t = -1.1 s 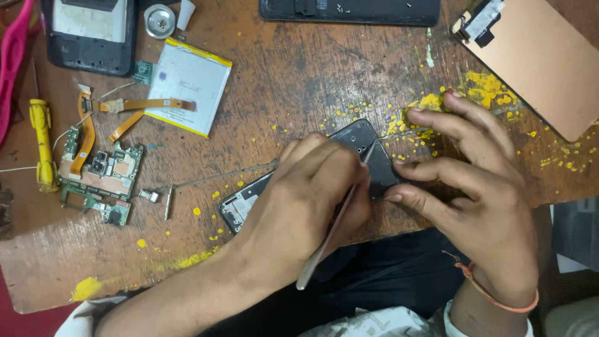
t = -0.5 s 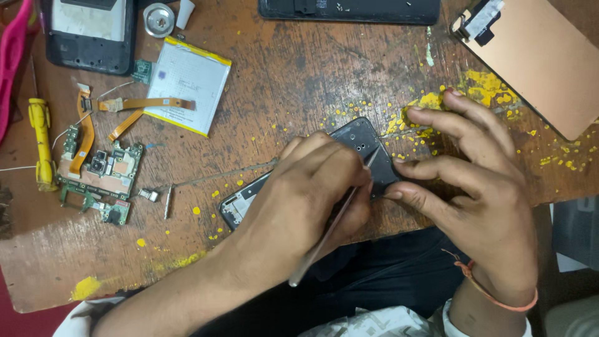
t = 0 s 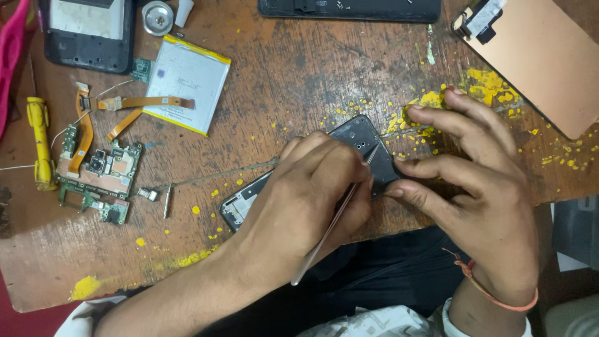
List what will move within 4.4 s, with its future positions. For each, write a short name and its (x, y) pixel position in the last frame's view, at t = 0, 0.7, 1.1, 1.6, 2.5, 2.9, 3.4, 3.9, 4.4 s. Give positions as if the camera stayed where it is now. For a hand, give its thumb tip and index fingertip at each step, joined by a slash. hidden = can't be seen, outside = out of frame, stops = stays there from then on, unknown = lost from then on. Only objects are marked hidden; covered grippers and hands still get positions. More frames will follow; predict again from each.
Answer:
left hand: (365, 197)/(359, 183) (363, 192)/(357, 177) (364, 187)/(359, 175) (364, 184)/(358, 171) (364, 187)/(358, 174) (364, 184)/(355, 169) stops

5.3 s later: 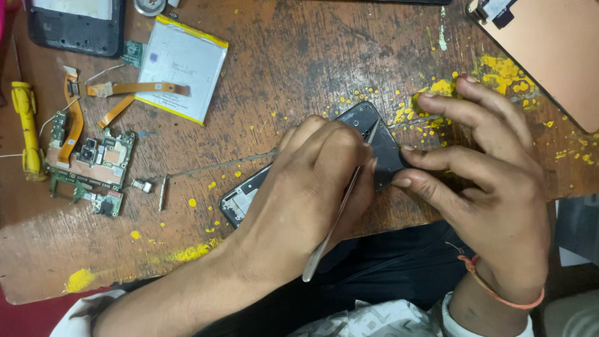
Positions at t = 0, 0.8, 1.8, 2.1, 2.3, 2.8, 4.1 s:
metal tweezers: (343, 201) (349, 206) (352, 206) (352, 206) (350, 205) (296, 218) (294, 229)
black phone chassis: (313, 172) (314, 173) (314, 174) (313, 173) (312, 174) (314, 188) (301, 199)
left hand: (370, 175)/(362, 161) (373, 184)/(362, 173) (368, 184)/(359, 177) (366, 185)/(355, 176) (370, 180)/(361, 170) (335, 244)/(305, 166) (333, 243)/(299, 179)
right hand: (397, 182)/(410, 151) (397, 183)/(411, 152) (399, 184)/(416, 155) (399, 185)/(415, 154) (398, 185)/(412, 153) (381, 156)/(388, 128) (414, 100)/(425, 97)

